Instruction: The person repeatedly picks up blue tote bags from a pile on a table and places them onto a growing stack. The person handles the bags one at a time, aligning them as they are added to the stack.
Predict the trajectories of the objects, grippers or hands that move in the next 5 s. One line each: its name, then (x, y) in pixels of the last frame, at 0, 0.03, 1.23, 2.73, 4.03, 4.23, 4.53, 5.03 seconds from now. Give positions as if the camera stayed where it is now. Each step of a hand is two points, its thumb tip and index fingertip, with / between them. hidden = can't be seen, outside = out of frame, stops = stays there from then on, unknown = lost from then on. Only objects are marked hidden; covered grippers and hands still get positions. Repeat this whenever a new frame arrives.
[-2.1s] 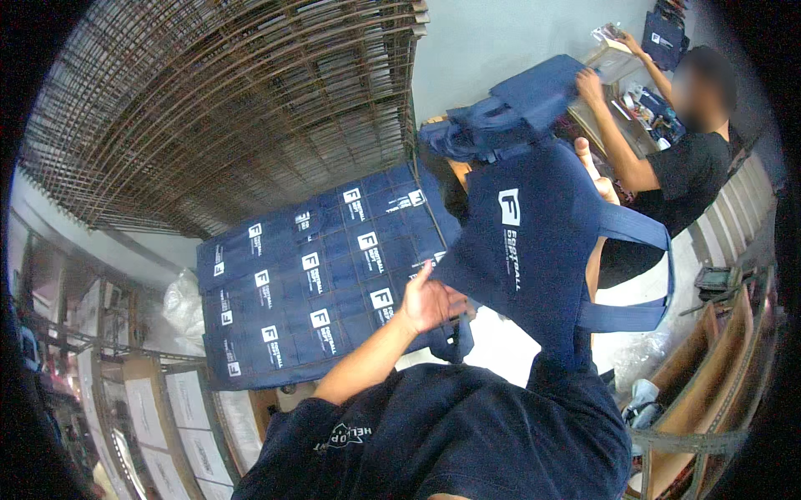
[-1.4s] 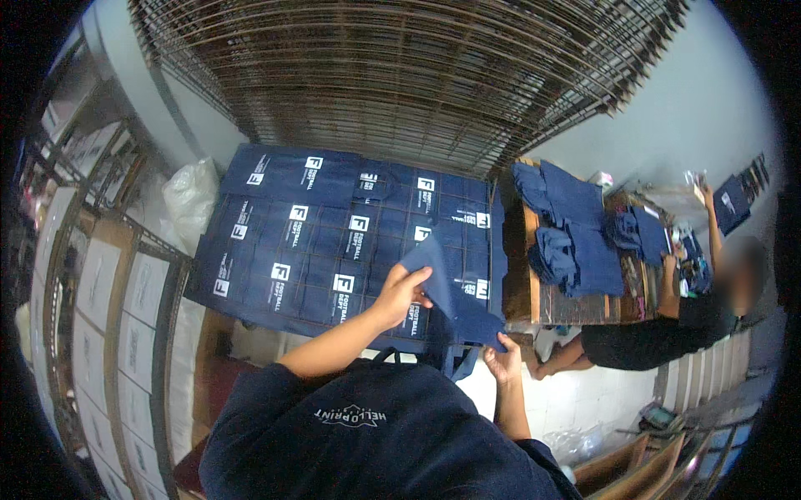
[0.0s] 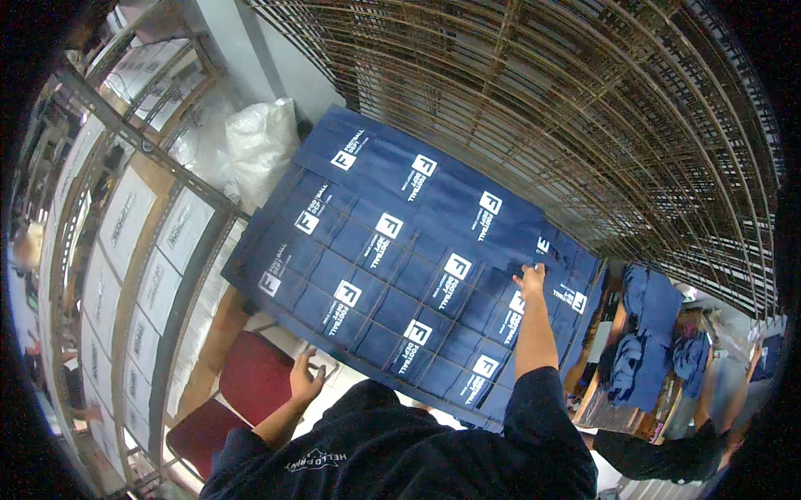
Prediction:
navy tote bag with white logo: hidden hidden hidden hidden (708, 403) (708, 403) (708, 403) (677, 364)
left hand: (326, 368)/(319, 350) (324, 370)/(316, 353) (305, 385)/(306, 379) (383, 388)/(382, 377) (384, 395)/(383, 382) (384, 393)/(381, 380) (347, 404)/(345, 392) (364, 433)/(354, 420)
right hand: (522, 266)/(531, 258) (523, 265)/(531, 257) (517, 265)/(524, 267) (473, 450)/(470, 447) (556, 439)/(554, 443) (613, 421)/(603, 426) (634, 383)/(642, 383) (637, 355)/(643, 347)

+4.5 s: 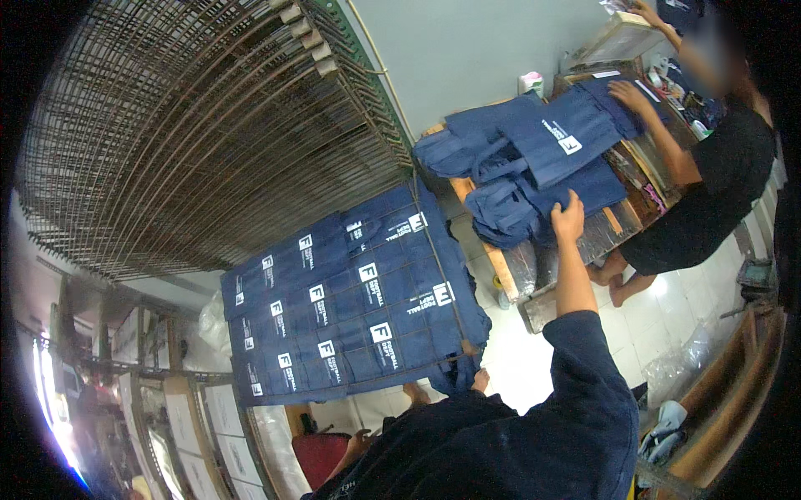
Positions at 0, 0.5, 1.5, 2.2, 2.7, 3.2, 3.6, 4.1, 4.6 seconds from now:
navy tote bag with white logo: (557, 135) (545, 144) (555, 313) (438, 300) (331, 315) (335, 264) (361, 237) (360, 233) (354, 233)
left hand: (373, 436)/(369, 429) (373, 444)/(366, 441) (441, 252)/(479, 256) (384, 232)/(413, 215) (289, 337)/(286, 317) (313, 293)/(308, 277) (337, 272)/(331, 267) (338, 271)/(330, 268) (328, 272)/(316, 268)
right hand: (559, 205)/(570, 194) (534, 185)/(530, 173) (686, 220)/(655, 204) (539, 344)/(472, 348) (453, 317)/(451, 295) (421, 236)/(421, 224) (430, 230)/(432, 222) (426, 226)/(432, 216) (429, 232)/(438, 222)

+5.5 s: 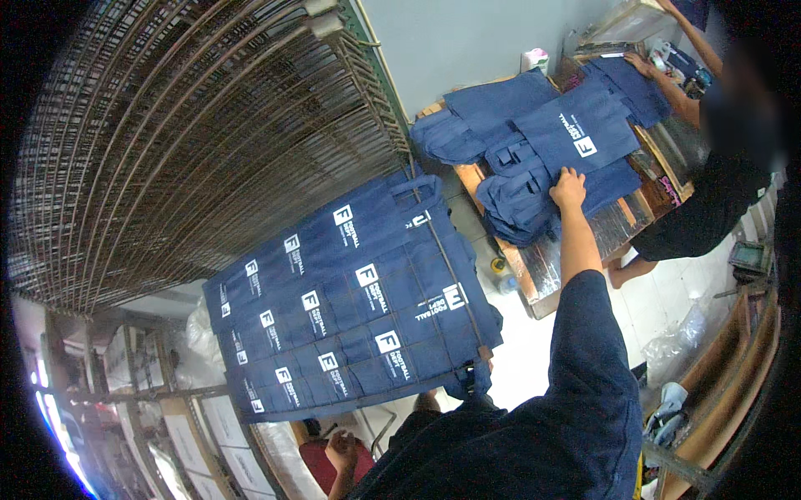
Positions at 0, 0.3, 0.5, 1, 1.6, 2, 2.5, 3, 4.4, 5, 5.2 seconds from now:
navy tote bag with white logo: (576, 130) (575, 128) (577, 129) (578, 144) (491, 251) (468, 289) (326, 383) (210, 360) (244, 344) stops
left hand: (351, 433)/(346, 431) (362, 436)/(358, 433) (366, 429)/(361, 427) (426, 396)/(415, 382) (520, 256)/(484, 252) (418, 304)/(403, 280) (282, 393)/(272, 366) (196, 392)/(185, 382) (243, 375)/(231, 380) stops
right hand: (559, 187)/(564, 171) (547, 184)/(547, 158) (537, 180)/(529, 155) (533, 149)/(535, 145) (492, 236)/(500, 226) (603, 276)/(589, 261) (407, 370)/(396, 352) (260, 364)/(258, 339) (285, 352)/(284, 335) stops

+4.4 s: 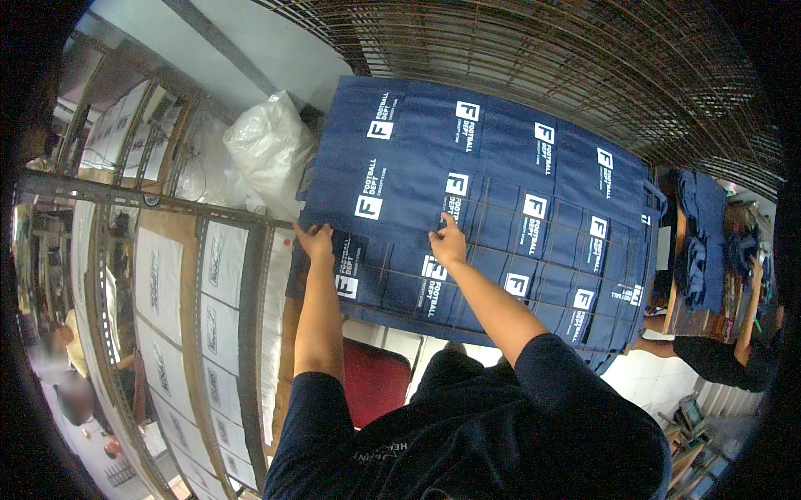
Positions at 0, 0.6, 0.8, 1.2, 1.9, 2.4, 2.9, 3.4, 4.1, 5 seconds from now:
navy tote bag with white logo: hidden (726, 260) (726, 260) (726, 260) (726, 260) (726, 260) (723, 261) (741, 291) (717, 369) (517, 245)
left hand: (327, 227)/(296, 223) (322, 227)/(290, 221) (321, 227)/(290, 221) (321, 227)/(291, 221) (305, 245)/(281, 231) (378, 363)/(357, 336) (520, 405)/(508, 383) (626, 322)/(614, 318) (730, 328)/(723, 333) (444, 232)/(438, 217)
right hand: (431, 234)/(443, 213) (425, 235)/(436, 214) (425, 234)/(436, 214) (424, 233)/(435, 213) (515, 236)/(523, 223) (696, 290)/(699, 293) (700, 274)/(708, 290) (754, 305)/(757, 293) (693, 406)/(689, 393) (608, 259)/(609, 236)

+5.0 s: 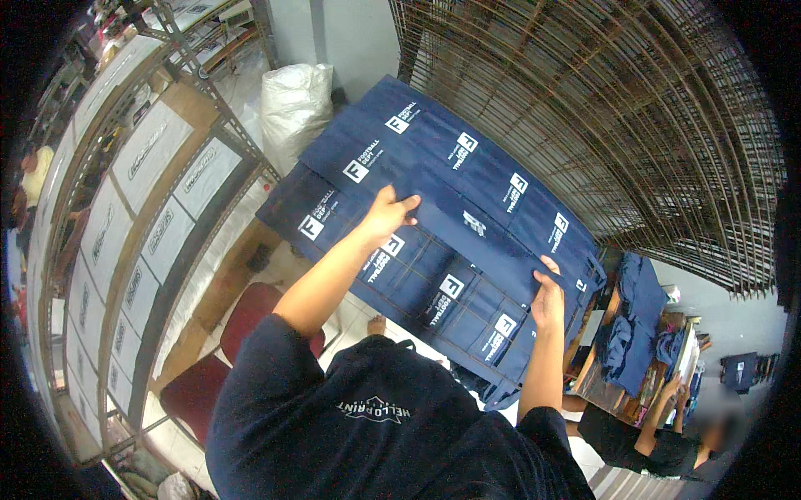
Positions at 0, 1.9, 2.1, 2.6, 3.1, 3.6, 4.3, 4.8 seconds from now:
navy tote bag with white logo: (469, 222) (421, 205) (420, 200) (427, 198) stops
navy tote bag with white logo: hidden (654, 341) (654, 341) (654, 341) (655, 348) (657, 354) (646, 422) (579, 348)
left hand: (418, 196)/(418, 187) (355, 209)/(342, 195) (350, 203)/(337, 190) (348, 255)/(334, 236) (320, 363)/(303, 343) (369, 371)/(363, 357) (593, 332)/(605, 361) (528, 274)/(536, 274)
right hand: (538, 274)/(543, 258) (488, 261)/(490, 266) (481, 258)/(484, 263) (573, 349)/(576, 350) (623, 351)/(633, 346) (635, 332)/(639, 325) (675, 458)/(667, 447) (656, 405)/(653, 400)

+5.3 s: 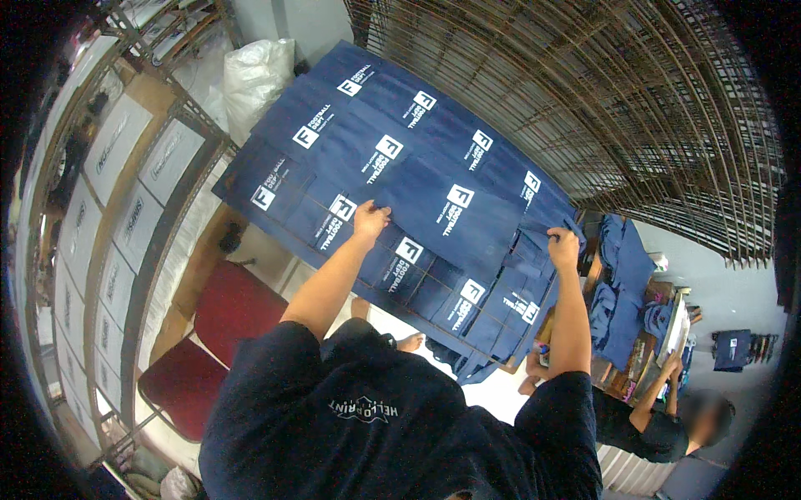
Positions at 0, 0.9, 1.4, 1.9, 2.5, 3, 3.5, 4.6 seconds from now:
navy tote bag with white logo: hidden hidden (640, 315) (640, 315) (637, 319) (653, 336) (569, 380) (498, 246)
left hand: (390, 207)/(384, 205) (374, 208)/(366, 200) (364, 205)/(354, 198) (330, 261)/(316, 244) (329, 346)/(318, 330) (556, 299)/(543, 317) (542, 305)/(549, 316) (443, 238)/(440, 226)
right hand: (553, 238)/(550, 231) (534, 245)/(532, 236) (521, 251)/(522, 239) (593, 312)/(603, 311) (605, 268)/(621, 266) (675, 381)/(673, 373) (673, 425)/(676, 414) (577, 298)/(577, 290)

